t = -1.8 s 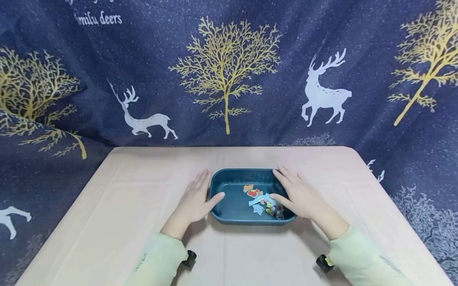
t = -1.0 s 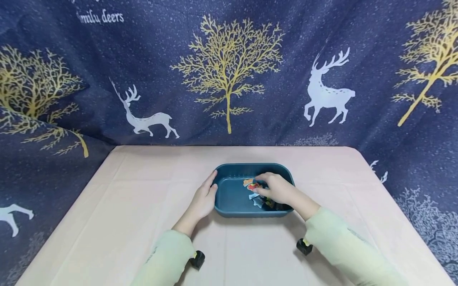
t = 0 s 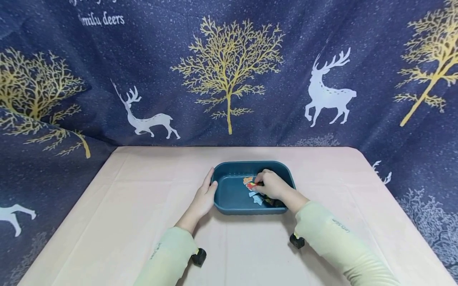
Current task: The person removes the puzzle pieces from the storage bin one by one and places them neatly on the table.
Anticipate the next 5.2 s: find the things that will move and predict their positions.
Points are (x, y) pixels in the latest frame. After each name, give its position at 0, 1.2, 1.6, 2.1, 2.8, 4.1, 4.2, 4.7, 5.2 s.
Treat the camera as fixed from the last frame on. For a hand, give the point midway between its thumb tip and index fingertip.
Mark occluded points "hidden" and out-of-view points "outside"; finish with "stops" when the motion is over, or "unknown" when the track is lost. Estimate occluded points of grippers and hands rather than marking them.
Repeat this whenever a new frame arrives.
small red puzzle piece: (252, 186) (250, 187) (253, 184) (263, 181) (283, 176) (305, 178) stops
right hand: (253, 187) (252, 186) (254, 183) (266, 181) (286, 176) (308, 177) (310, 177) (309, 176) (314, 174)

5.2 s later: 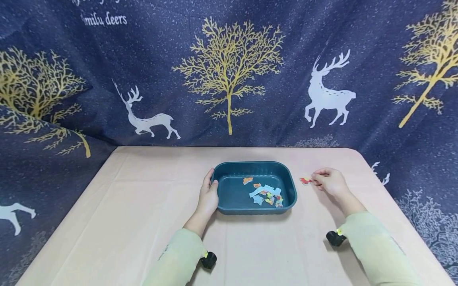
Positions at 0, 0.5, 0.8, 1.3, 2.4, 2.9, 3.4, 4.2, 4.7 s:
light blue puzzle piece with yellow tab: (269, 190) (269, 190) (269, 190) (269, 190) hidden (263, 188) (256, 187) (259, 179) (269, 173)
right hand: (313, 175) (309, 169) (300, 167) (282, 167) (262, 189) (262, 190) (254, 189) (258, 179) (270, 174)

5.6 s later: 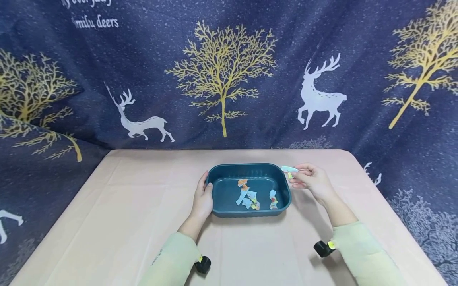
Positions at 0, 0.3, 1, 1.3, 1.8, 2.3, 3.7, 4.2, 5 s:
light blue puzzle piece with yellow tab: (289, 171) (298, 172) (312, 176) (315, 177) (314, 179) stops
right hand: (293, 172) (302, 171) (318, 175) (321, 176) (320, 177) (319, 178) (312, 170) (296, 170) (275, 171)

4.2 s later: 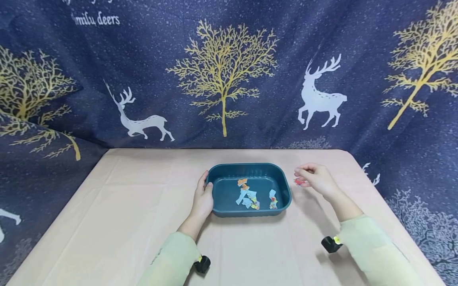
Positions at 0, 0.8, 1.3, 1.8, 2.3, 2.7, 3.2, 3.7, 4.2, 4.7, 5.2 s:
long blue multicolored puzzle piece: (273, 199) (273, 199) (273, 199) (273, 199) (253, 199) (251, 200) (251, 201) (251, 200) (249, 201) (247, 200) (251, 197)
right hand: (296, 170) (275, 170) (263, 178) (257, 176) (252, 179) (249, 189) (250, 192) (249, 194) (242, 198) (245, 198) (251, 190)

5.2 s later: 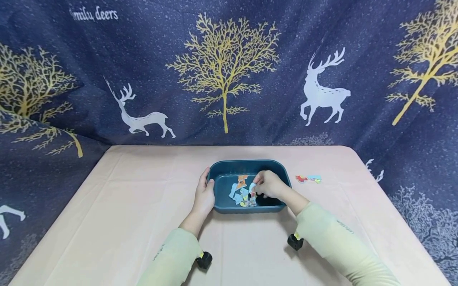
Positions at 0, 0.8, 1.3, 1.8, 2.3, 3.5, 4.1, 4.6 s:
long blue multicolored puzzle piece: (253, 194) (269, 180) (290, 174) (308, 174) (328, 175) (333, 177) stops
right hand: (253, 187) (273, 171) (298, 166) (317, 168) (336, 172) (343, 176) stops

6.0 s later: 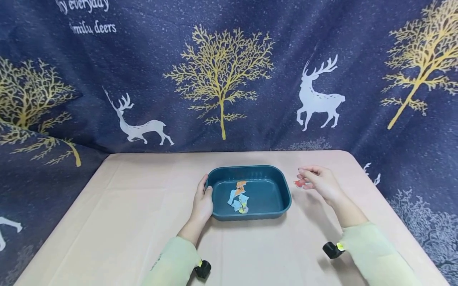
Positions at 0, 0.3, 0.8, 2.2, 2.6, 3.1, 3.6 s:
right hand: (300, 170) (290, 170) (276, 171) (247, 181) (244, 190) (241, 200) (241, 203)

